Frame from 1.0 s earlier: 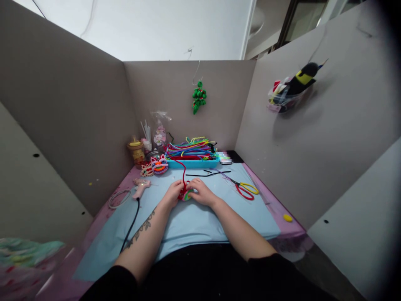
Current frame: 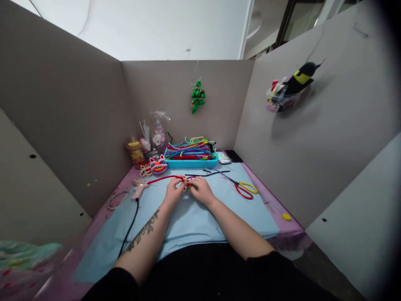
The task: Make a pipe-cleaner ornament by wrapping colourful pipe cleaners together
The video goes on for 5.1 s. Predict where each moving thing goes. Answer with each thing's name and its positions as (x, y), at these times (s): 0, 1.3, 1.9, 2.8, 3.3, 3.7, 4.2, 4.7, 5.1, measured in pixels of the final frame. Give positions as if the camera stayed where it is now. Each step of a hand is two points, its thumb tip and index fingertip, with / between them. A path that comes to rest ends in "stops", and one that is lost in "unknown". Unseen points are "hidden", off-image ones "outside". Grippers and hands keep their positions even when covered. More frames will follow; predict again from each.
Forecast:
multicoloured pipe-cleaner ornament with red loops and tail: (186, 183) (196, 185) (184, 175) (186, 179) (185, 179) (184, 177) (175, 175) stops
left hand: (187, 182)/(188, 182) (188, 182)/(186, 183) (188, 183)/(184, 184) (188, 182)/(188, 181) (187, 182)/(186, 177) (187, 181)/(185, 176) (174, 176)/(172, 176) stops
right hand: (190, 187)/(185, 185) (198, 180)/(200, 182) (190, 181)/(191, 185) (192, 182)/(193, 179) (194, 185)/(189, 180) (194, 183)/(191, 178) (194, 183)/(193, 183) (197, 180)/(196, 181) (190, 189)/(189, 190)

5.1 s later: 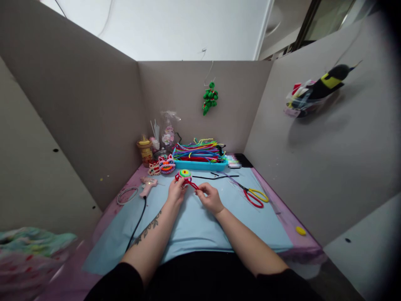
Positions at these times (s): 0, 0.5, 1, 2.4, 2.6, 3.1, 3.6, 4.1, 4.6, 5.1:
multicoloured pipe-cleaner ornament with red loops and tail: (185, 176) (184, 175) (188, 176) (199, 184) (198, 183) (198, 181) (202, 181) (197, 189) (201, 186) (199, 183)
left hand: (185, 177)/(183, 176) (184, 177)/(181, 174) (189, 178)/(185, 174) (199, 192)/(199, 183) (201, 186)/(195, 179) (193, 180)/(192, 179) (194, 183)/(194, 182) (191, 180)/(190, 180) (194, 182)/(194, 181) (199, 187)/(198, 186)
right hand: (198, 191)/(197, 192) (203, 186)/(203, 186) (201, 186)/(201, 186) (215, 172)/(214, 173) (214, 173)/(215, 168) (200, 183)/(200, 176) (204, 184)/(207, 173) (199, 189)/(198, 181) (203, 184)/(203, 178) (202, 183)/(201, 179)

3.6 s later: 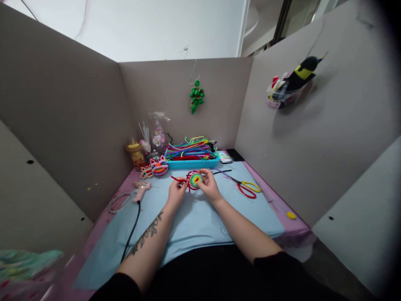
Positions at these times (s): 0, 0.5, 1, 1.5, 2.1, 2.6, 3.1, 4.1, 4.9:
multicoloured pipe-cleaner ornament with red loops and tail: (195, 180) (191, 188) (194, 184) (192, 182) (193, 183) (185, 178) (185, 181) (187, 186) (187, 184)
left hand: (188, 183)/(188, 181) (185, 180)/(183, 179) (187, 181)/(188, 180) (193, 186)/(192, 185) (195, 188)/(194, 188) (187, 181)/(184, 181) (196, 188)/(194, 183) (188, 185)/(182, 174) (189, 184)/(184, 175)
right hand: (197, 182)/(200, 171) (192, 188)/(191, 180) (196, 183)/(196, 177) (196, 181)/(194, 177) (199, 180)/(198, 181) (193, 183)/(194, 184) (192, 182)/(191, 184) (196, 185)/(193, 184) (195, 183)/(194, 182)

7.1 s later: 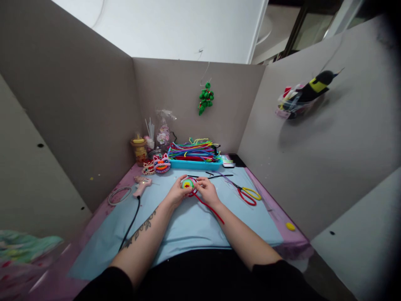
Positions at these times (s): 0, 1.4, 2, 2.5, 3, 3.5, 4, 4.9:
right hand: (195, 185)/(194, 187) (195, 188)/(193, 181) (206, 178)/(203, 177) (194, 188)/(194, 186) (194, 190)/(193, 189) (196, 185)/(196, 187) (195, 185)/(196, 189) (198, 179)/(198, 182)

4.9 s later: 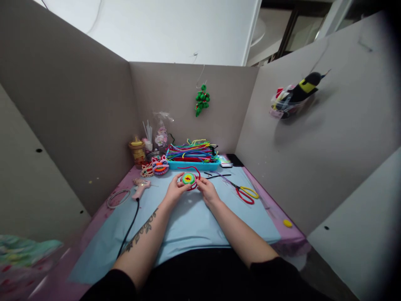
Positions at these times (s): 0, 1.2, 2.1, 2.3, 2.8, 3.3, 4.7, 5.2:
multicoloured pipe-cleaner ornament with red loops and tail: (189, 181) (192, 185) (193, 186) (193, 188) (193, 190) (192, 190) hidden (196, 175)
left hand: (192, 185)/(185, 174) (192, 188)/(190, 178) (193, 190)/(192, 181) (192, 192)/(193, 182) (192, 194)/(195, 184) (193, 195)/(194, 183) (200, 188)/(199, 173) unknown
right hand: (196, 180)/(197, 183) (201, 184)/(199, 184) (202, 184)/(200, 181) (205, 187)/(202, 186) (202, 184)/(200, 183) (198, 184)/(200, 186) unknown

